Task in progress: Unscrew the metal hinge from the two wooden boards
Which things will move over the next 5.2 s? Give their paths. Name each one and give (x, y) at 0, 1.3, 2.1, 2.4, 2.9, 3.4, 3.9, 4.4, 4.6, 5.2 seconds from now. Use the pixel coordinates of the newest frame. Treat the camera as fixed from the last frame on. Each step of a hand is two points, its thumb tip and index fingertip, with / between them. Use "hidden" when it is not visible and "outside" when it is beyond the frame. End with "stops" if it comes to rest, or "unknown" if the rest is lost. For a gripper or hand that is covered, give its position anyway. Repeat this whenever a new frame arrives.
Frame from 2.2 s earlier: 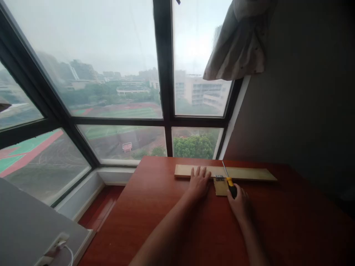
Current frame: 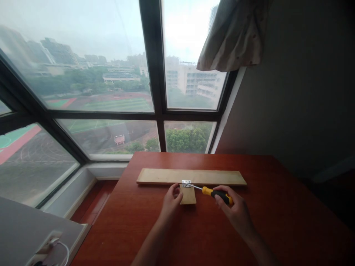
yellow and black screwdriver: (210, 192) (199, 190) (185, 176) (183, 175) (187, 176) (187, 176) (186, 175) (187, 175) stops
left hand: (183, 192)/(179, 185) (187, 194)/(185, 189) stops
right hand: (217, 197)/(216, 191) (203, 189)/(203, 181) (186, 175)/(184, 171) (178, 174)/(182, 174) (187, 171)/(182, 163) (185, 170)/(183, 169) (192, 178)/(178, 166) (190, 173)/(183, 161) (186, 170)/(186, 160) (187, 170)/(187, 162)

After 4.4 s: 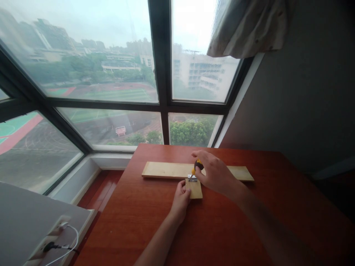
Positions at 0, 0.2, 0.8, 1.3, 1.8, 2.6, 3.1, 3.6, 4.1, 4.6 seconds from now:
right hand: (199, 167)/(191, 155) (195, 165)/(194, 154) (195, 164)/(195, 156) (198, 164)/(195, 158) (199, 166)/(196, 159) (199, 166)/(197, 158) (200, 165)/(198, 158) (202, 168)/(198, 163) (204, 171)/(199, 162) (205, 172)/(199, 162)

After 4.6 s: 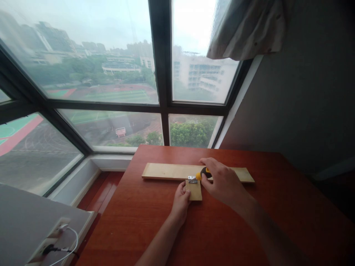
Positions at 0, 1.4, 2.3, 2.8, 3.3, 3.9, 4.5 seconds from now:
yellow and black screwdriver: (200, 175) (199, 174) (199, 175) (198, 174) (198, 172) (196, 168) (195, 169)
right hand: (205, 174)/(199, 163) (205, 175)/(198, 160) (204, 175)/(196, 161) (203, 174)/(196, 160) (202, 171)/(195, 157) (193, 165)/(192, 152) (194, 162)/(192, 153)

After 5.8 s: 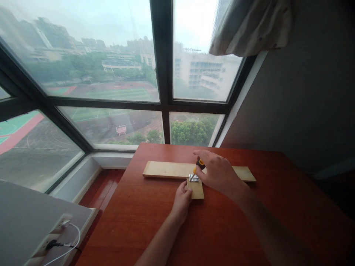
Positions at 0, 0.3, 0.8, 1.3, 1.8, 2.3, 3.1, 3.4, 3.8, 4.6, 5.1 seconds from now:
right hand: (199, 165)/(193, 153) (199, 165)/(193, 154) (197, 163)/(195, 154) (199, 166)/(195, 158) (197, 165)/(195, 161) stops

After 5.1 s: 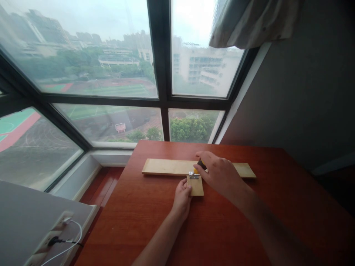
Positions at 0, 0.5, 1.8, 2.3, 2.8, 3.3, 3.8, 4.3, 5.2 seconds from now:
right hand: (199, 165)/(197, 157) (201, 166)/(197, 157) (199, 165)/(197, 153) (199, 164)/(197, 155) (200, 164)/(197, 155) (200, 166)/(197, 157) (201, 167)/(197, 154) (201, 170)/(195, 157) (204, 171)/(197, 158)

